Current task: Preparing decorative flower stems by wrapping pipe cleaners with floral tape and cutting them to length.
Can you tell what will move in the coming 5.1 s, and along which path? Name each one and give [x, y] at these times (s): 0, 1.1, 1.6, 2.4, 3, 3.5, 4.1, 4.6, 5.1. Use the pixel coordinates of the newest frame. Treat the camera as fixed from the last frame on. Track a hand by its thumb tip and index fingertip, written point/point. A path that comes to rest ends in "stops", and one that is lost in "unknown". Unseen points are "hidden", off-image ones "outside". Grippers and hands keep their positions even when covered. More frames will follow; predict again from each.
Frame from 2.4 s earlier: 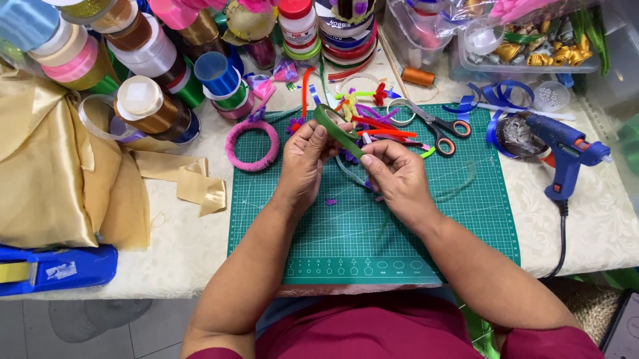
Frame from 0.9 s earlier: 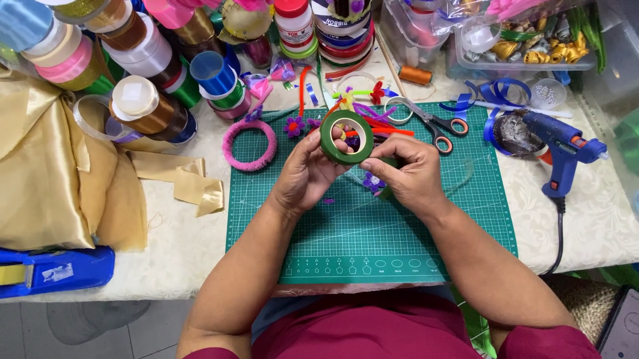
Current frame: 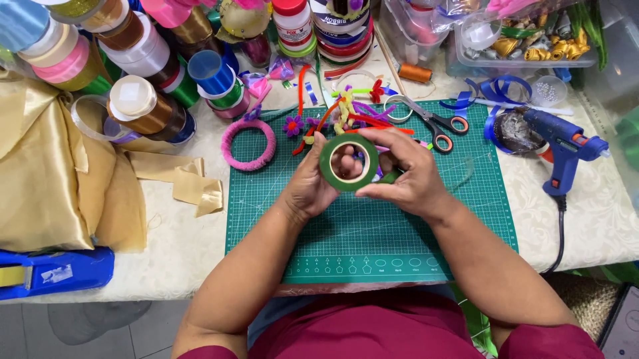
green floral tape roll: [348, 162] [343, 123] [335, 117] [348, 151] [366, 138] [351, 134] [347, 132] [359, 163] [366, 144]
left hand: [318, 136]/[350, 148] [314, 128]/[336, 115] [308, 124]/[330, 109] [322, 135]/[347, 139] [358, 150]/[365, 141] [351, 145]/[352, 136] [348, 143]/[350, 135] [352, 170]/[358, 165] [357, 151]/[352, 122]
right hand: [355, 192]/[365, 131] [367, 150]/[370, 139] [367, 156]/[372, 148] [361, 179]/[377, 152] [357, 162]/[383, 119] [363, 156]/[373, 126] [368, 151]/[371, 132] [359, 190]/[367, 118] [351, 170]/[381, 108]

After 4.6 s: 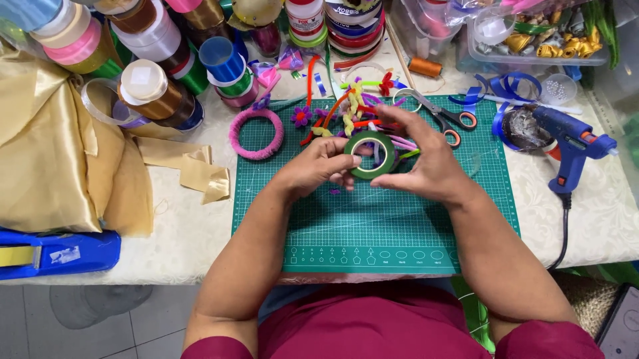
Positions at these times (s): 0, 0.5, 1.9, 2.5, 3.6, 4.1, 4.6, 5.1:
green floral tape roll: [369, 155] [377, 136] [299, 80] [311, 82] stops
yellow flower with long red stem: hidden hidden [387, 122] [373, 150] [373, 151] [369, 144] stops
yellow flower with orange stem: [329, 118] [329, 118] [329, 118] [350, 109] [329, 106] [365, 113] [352, 131] [343, 143]
left hand: [361, 162]/[367, 157] [367, 143]/[362, 115] [293, 82]/[283, 63] [336, 110]/[337, 110] [322, 96]/[331, 97] [362, 122]/[365, 117] [322, 117]/[311, 95] [363, 161]/[363, 142]
right hand: [369, 182]/[380, 109] [361, 161]/[394, 100] [397, 127]/[399, 109] [384, 152]/[382, 142] [391, 128]/[389, 121] [388, 133]/[388, 127] [375, 166]/[375, 154] [376, 156]/[374, 152]

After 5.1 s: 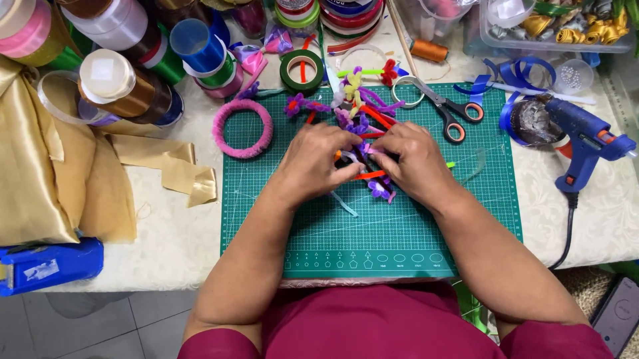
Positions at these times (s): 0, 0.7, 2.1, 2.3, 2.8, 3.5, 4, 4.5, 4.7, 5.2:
purple flower with pink stem: [366, 150] [374, 140] [379, 128] [406, 104] [379, 130] [385, 134] [388, 132] [376, 155] [374, 154] [365, 126]
yellow flower with orange stem: [339, 154] [359, 132] hidden hidden hidden hidden hidden hidden hidden hidden
purple flower with dark brown stem: hidden hidden [361, 110] [343, 105] [346, 103] [358, 146] hidden hidden hidden [361, 159]
left hand: [361, 163]/[361, 141] [368, 140]/[366, 119] [355, 127]/[355, 129] [343, 124]/[340, 120] [373, 137]/[370, 123] [360, 127]/[357, 117] [375, 142]/[377, 135] [374, 158]/[374, 146] [372, 154]/[371, 145] [343, 132]/[344, 126]
right hand: [375, 154]/[372, 149] [377, 140]/[376, 133] [388, 132]/[385, 129] [412, 117]/[410, 114] [384, 137]/[388, 128] [409, 119]/[403, 117] [392, 135]/[389, 137] [383, 147]/[379, 148] [378, 148]/[374, 148] [437, 116]/[441, 105]

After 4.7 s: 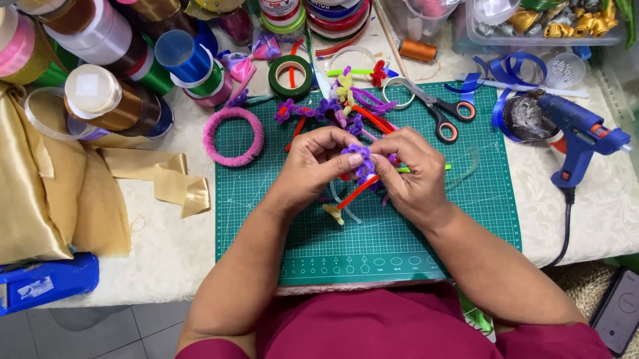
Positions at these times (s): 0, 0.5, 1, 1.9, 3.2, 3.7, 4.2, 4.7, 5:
black and orange scissors: [434, 106] [434, 103] [434, 112] [435, 130] [456, 165] [428, 217] [416, 214] [412, 222] [411, 224]
purple flower with lime green stem: [404, 170] [404, 170] [404, 170] [404, 170] [410, 189] [421, 181] [423, 182] [421, 194] [420, 197]
purple flower with pink stem: [361, 160] [351, 132] [351, 118] [319, 120] stops
purple flower with dark brown stem: hidden [349, 165] [349, 156] [341, 143] stops
clear plastic strip: [470, 169] hidden hidden hidden hidden [475, 186] [471, 178] stops
left hand: [363, 157]/[362, 149] [332, 137]/[334, 130] [326, 132]/[332, 117] [270, 139]/[281, 106] [391, 193]/[396, 172] [384, 196]/[384, 182] [391, 207]/[395, 199] [393, 222]/[396, 215] [390, 221]/[394, 217]
right hand: [368, 152]/[364, 151] [428, 116]/[431, 105] [455, 125]/[460, 118] [433, 148]/[426, 146] [444, 187]/[442, 190] [418, 247]/[455, 226] [418, 244]/[448, 227] [418, 256]/[444, 229] [415, 254]/[442, 240]

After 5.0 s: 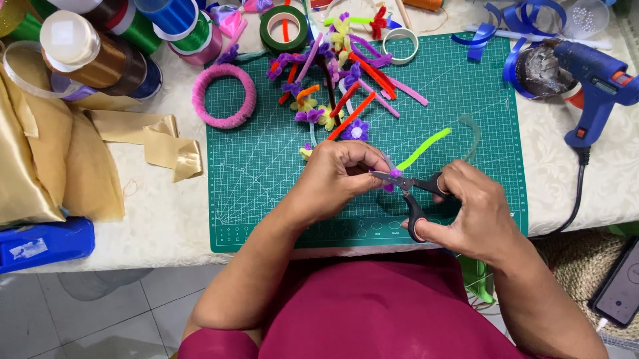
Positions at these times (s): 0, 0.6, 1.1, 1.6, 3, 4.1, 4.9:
black and orange scissors: [409, 185] [408, 192] [406, 191] [403, 187] [378, 271] [396, 271] [467, 119]
purple flower with lime green stem: [418, 154] [415, 168] [412, 173] [410, 163] [429, 148] [413, 126] [322, 126]
clear plastic strip: [474, 129] [474, 131] [473, 131] [491, 155] [443, 164] [416, 169] [402, 163]
left hand: [387, 181]/[390, 176] [388, 188]/[390, 181] [386, 191]/[387, 183] [380, 177]/[381, 170] [398, 172]/[408, 172] [381, 154]/[389, 152] [317, 157]/[320, 154]
right hand: [413, 219]/[442, 203] [415, 230]/[432, 202] [414, 228]/[432, 207] [414, 213]/[431, 205] [399, 273]/[410, 255] [411, 275]/[426, 259] [449, 156]/[450, 148]

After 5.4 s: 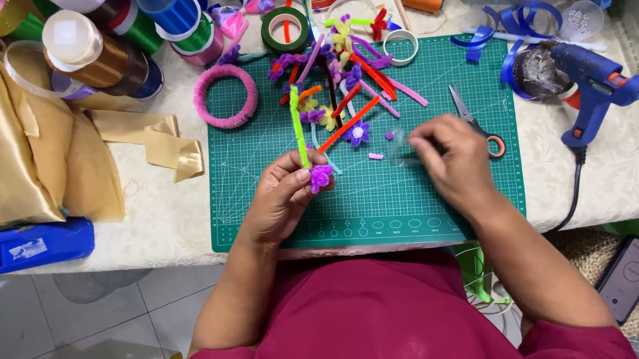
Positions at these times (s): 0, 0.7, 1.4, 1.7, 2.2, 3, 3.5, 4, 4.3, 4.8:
purple flower with lime green stem: [302, 140] [277, 133] [308, 133] [336, 140] [385, 171] [407, 200] [374, 191] [367, 203] [361, 192] [377, 122]
clear plastic strip: [398, 148] [341, 201] [406, 142] [445, 74] [440, 92] stops
left hand: [310, 169]/[312, 169] [290, 158]/[293, 157] [312, 166]/[314, 164] [334, 173]/[336, 167] [378, 195]/[376, 193] [387, 216]/[384, 217] [356, 206]/[350, 209] [348, 205]/[343, 208] [342, 176]/[332, 183] [378, 174]/[381, 158]
right hand: [409, 138]/[409, 138] [354, 200]/[353, 195] [429, 131]/[427, 122] [475, 106]/[474, 90] [383, 187]/[383, 183] [402, 199]/[403, 205] [423, 187]/[427, 164] [399, 213]/[399, 212] [396, 201]/[394, 204] [410, 169]/[410, 161]

